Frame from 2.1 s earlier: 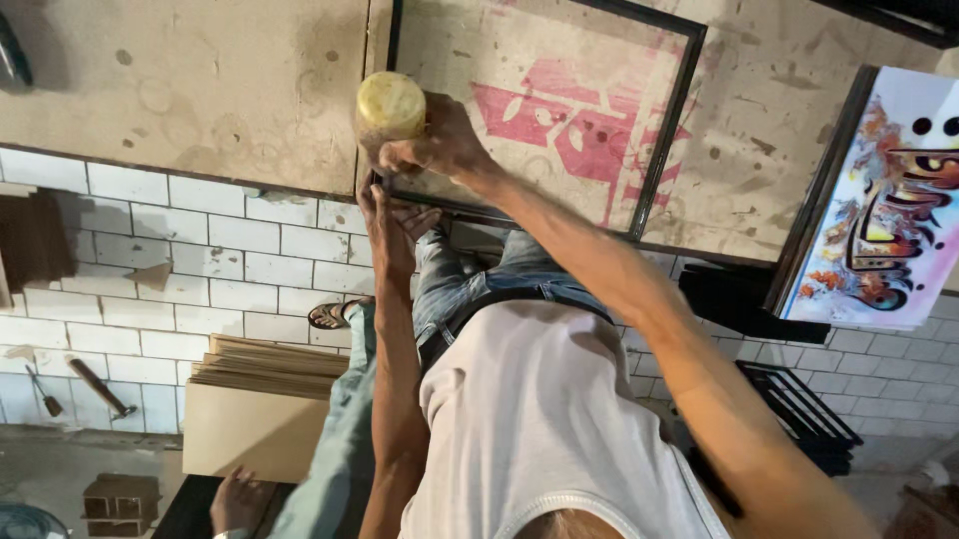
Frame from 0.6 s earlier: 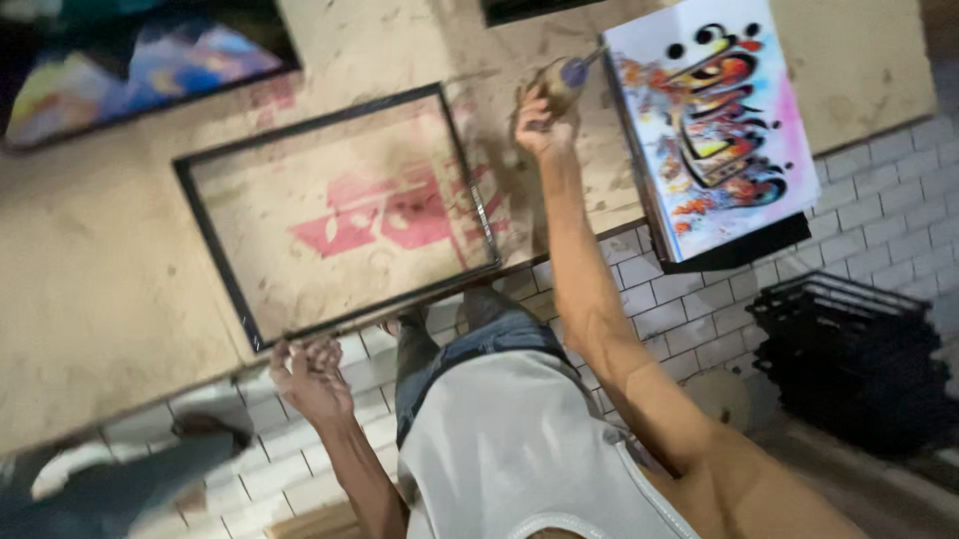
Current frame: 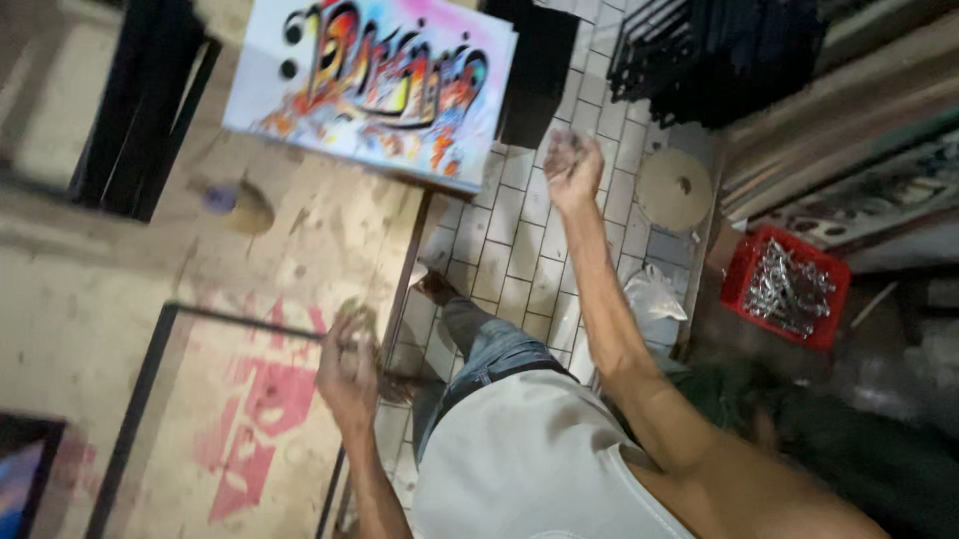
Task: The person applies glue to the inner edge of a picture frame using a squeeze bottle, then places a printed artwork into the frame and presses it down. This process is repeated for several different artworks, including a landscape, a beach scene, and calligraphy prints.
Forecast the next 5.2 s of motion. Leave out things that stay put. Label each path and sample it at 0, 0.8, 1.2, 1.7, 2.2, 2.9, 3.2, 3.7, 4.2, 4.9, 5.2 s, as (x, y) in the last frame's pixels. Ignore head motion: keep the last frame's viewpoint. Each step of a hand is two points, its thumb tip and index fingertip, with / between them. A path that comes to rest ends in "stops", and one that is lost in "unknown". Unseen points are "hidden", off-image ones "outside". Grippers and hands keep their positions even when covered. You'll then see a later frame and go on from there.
black picture frame: (225, 442) (225, 442) (225, 442) (225, 442) (225, 442) (225, 442) (225, 442) (225, 442) (273, 397) (246, 408) (246, 408)
colorful calligraphy print: (375, 78) (375, 78) (367, 82) (380, 63) (441, 90) (307, 462) (255, 460) (243, 437) (254, 419) (242, 415) (237, 418)
left hand: (363, 337)/(346, 319) (455, 182)/(444, 137) (458, 186)/(444, 131) (459, 185)/(446, 129) (333, 224)/(248, 193) outside outside outside (249, 531)/outside (358, 441)/(285, 443) (343, 444)/(274, 444)
right hand: (588, 120)/(566, 121) (500, 24)/(493, 18) (499, 32)/(503, 25) (487, 56)/(484, 47) (574, 36)/(541, 20) (379, 324)/(353, 290) (326, 332)/(292, 292) (313, 322)/(281, 284) (340, 308)/(321, 283) (226, 373)/(132, 348) (213, 382)/(119, 378)

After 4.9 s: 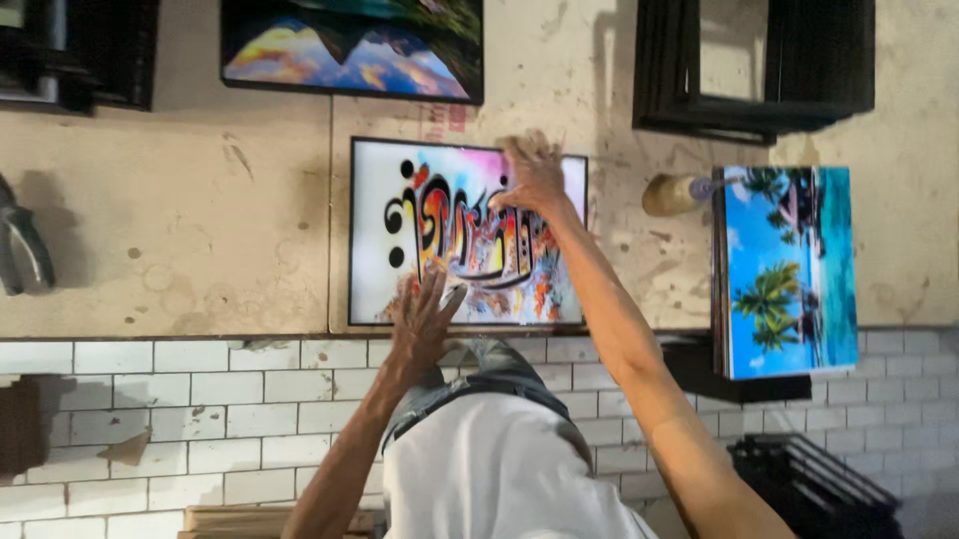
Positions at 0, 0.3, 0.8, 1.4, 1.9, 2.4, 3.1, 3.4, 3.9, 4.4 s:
yellow glue squeeze bottle: (673, 195) (673, 195) (673, 195) (673, 195) (673, 195) (673, 195) (673, 195) (673, 195) (672, 201) (724, 258)
black picture frame: (468, 235) (468, 235) (473, 236) (390, 85) (343, 6) outside outside (404, 116) stops
colorful calligraphy print: (468, 235) (464, 230) (468, 234) (359, 66) outside outside outside (405, 112) stops
black picture frame: hidden hidden hidden hidden hidden hidden hidden hidden (781, 31) (763, 15)
left hand: (461, 338)/(458, 279) (454, 325)/(454, 270) (383, 242)/(341, 227) (363, 221)/(362, 209) (386, 184)/(386, 188) (256, 112)/(273, 120) (248, 93)/(259, 103) (238, 152)/(253, 150) (682, 141)/(697, 108) (667, 97)/(678, 78)
right hand: (489, 211)/(503, 139) (481, 202)/(480, 136) (551, 266)/(584, 252) outside outside (443, 173)/(467, 132) (439, 150)/(454, 122) (539, 197)/(547, 181) (702, 198)/(658, 178) (734, 261)/(728, 264)

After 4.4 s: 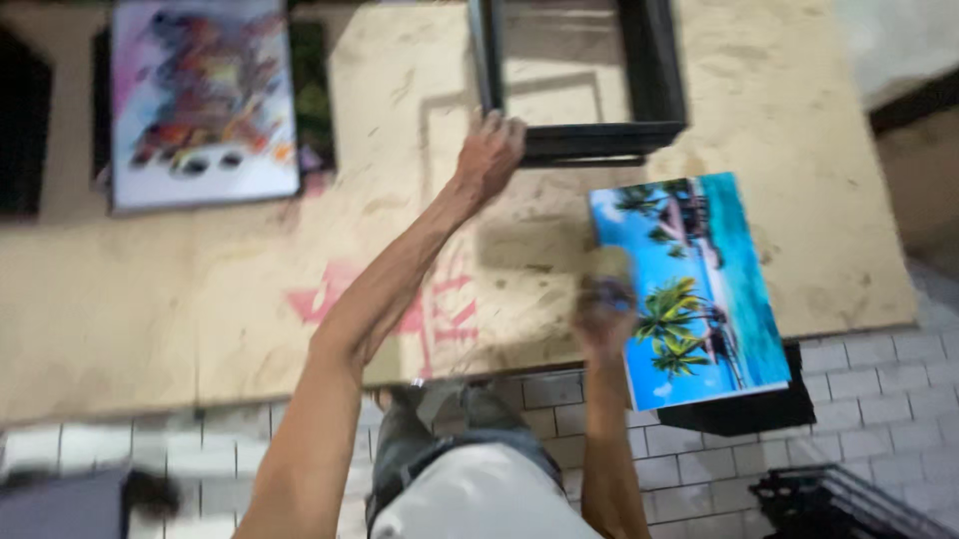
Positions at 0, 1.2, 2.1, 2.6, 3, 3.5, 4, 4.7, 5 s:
yellow glue squeeze bottle: (607, 284) (613, 248) (440, 260) (418, 269) (357, 306) (320, 329) (314, 315) (304, 188) (288, 240)
black picture frame: (562, 52) (382, 327) (368, 287) (369, 287) (350, 288) (341, 288) (349, 279) (364, 280) (368, 280)
left hand: (514, 138)/(519, 119) (481, 373)/(501, 357) (293, 302)/(285, 293) (315, 360)/(287, 342) (340, 381)/(287, 357) (341, 375)/(292, 353) (344, 380)/(296, 357) (351, 385)/(302, 359) (348, 390)/(296, 365)
right hand: (628, 285)/(619, 289) (639, 255)/(613, 230) (474, 276)/(471, 267) (447, 280)/(455, 281) (388, 314)/(385, 298) (352, 338)/(349, 312) (345, 330)/(347, 299) (327, 200)/(336, 187) (317, 251)/(322, 214)

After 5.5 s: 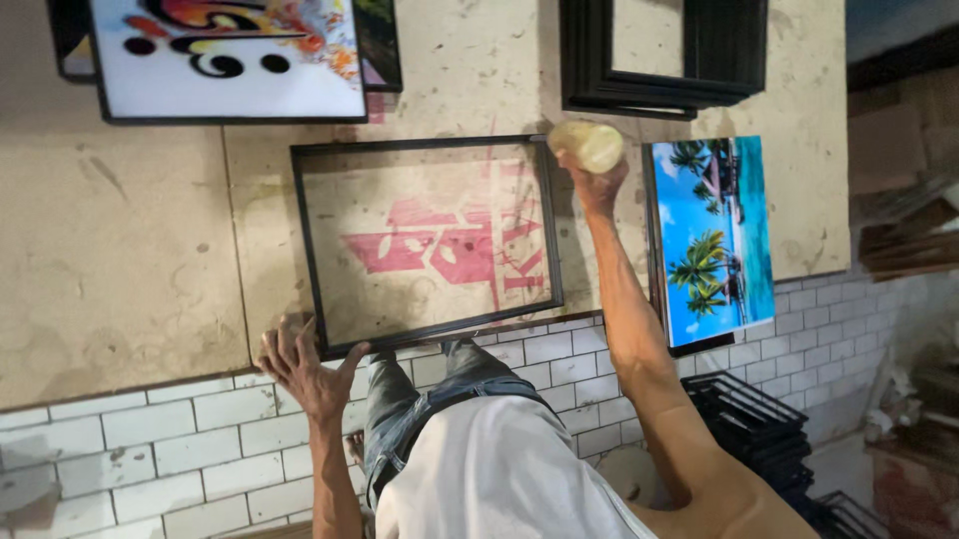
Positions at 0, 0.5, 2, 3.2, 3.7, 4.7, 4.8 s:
yellow glue squeeze bottle: (584, 145) (526, 249) (506, 259) (591, 247) (615, 190) (623, 194) (623, 194)
black picture frame: (427, 243) (421, 244) (432, 231) (415, 219) (419, 228) stops
tropical beach print: (713, 240) (713, 240) (713, 240) (713, 240) (713, 240) (681, 232) (679, 230)
left hand: (369, 346)/(311, 324) (368, 353)/(308, 332) (377, 349)/(305, 322) (354, 341)/(287, 321) (399, 308)/(381, 286) (624, 335)/(652, 319) (623, 334)/(652, 318)
right hand: (560, 152)/(584, 132) (529, 253)/(523, 216) (506, 283)/(495, 261) (588, 263)/(586, 253) (635, 184)/(584, 163) (747, 319)/(747, 310) (745, 319)/(747, 313)

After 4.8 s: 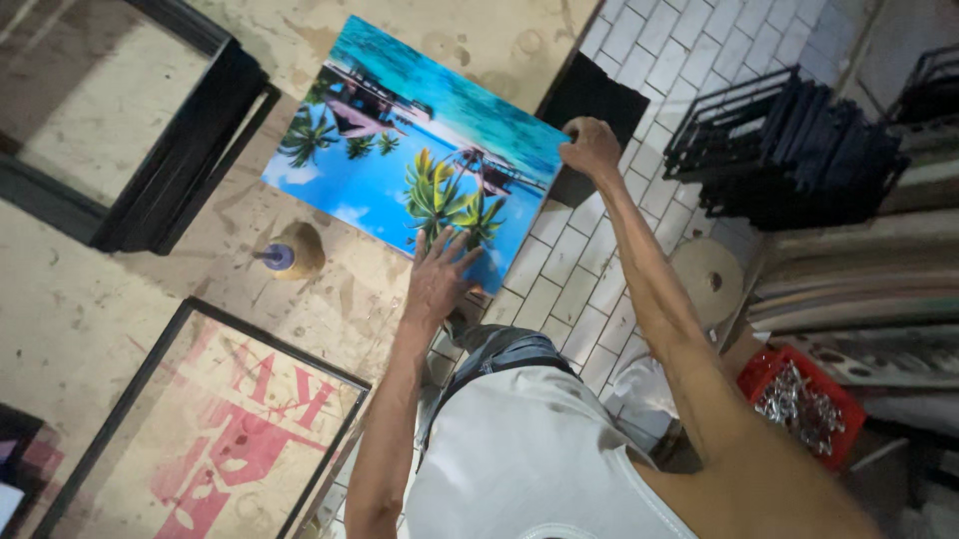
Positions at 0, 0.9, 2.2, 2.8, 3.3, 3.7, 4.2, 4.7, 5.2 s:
black picture frame: (210, 437) (210, 437) (210, 437) (244, 422) (239, 398) (246, 392) (244, 391) (262, 378) (38, 487)
tropical beach print: (417, 154) (503, 110) (221, 450) (238, 428) (229, 410) (225, 414) (227, 410) (255, 386) (29, 496)
left hand: (476, 286)/(480, 249) (355, 301)/(261, 259) outside (218, 521)/(165, 538) (211, 514)/(174, 526) (276, 525)/outside (277, 512)/(183, 532) (228, 490)/(207, 517) outside
right hand: (564, 142)/(562, 131) (644, 150)/(614, 125) (335, 340)/(325, 308) (348, 325)/(336, 291) (338, 324)/(327, 301) (351, 342)/(328, 297) (218, 351)/(137, 323) (342, 310)/(355, 259) (169, 378)/(173, 359)

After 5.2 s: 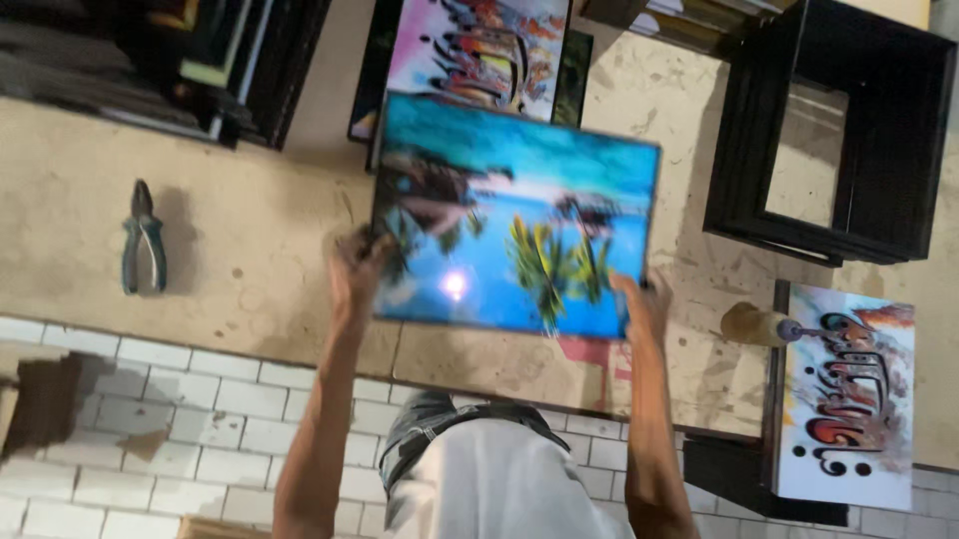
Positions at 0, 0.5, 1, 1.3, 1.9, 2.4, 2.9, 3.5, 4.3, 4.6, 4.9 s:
black picture frame: (512, 214) (473, 87) (471, 99) (462, 106) (476, 118) (477, 117) (478, 113) (470, 116) (469, 95) (451, 82) (451, 82)
tropical beach print: (512, 214) (476, 93) (473, 104) (464, 111) (479, 122) (479, 120) (479, 115) (471, 118) (469, 96) (451, 82) (451, 82)
left hand: (390, 240)/(386, 241) (387, 69)/(382, 82) (363, 114)/(358, 125) (358, 99)/(343, 111) (363, 157)/(361, 172) (378, 172)/(380, 170) (352, 161)/(347, 145) (350, 141)/(339, 121) (348, 119)/(341, 102) (358, 179)/(355, 165) (607, 230)/(603, 206)
right hand: (617, 276)/(621, 271) (559, 131)/(561, 131) (584, 172)/(579, 167) (576, 189)/(565, 184) (569, 228)/(567, 224) (543, 233)/(556, 217) (579, 217)/(578, 214) (575, 203)/(573, 198) (573, 184)/(574, 177) (659, 267)/(639, 258) (767, 354)/(728, 308)

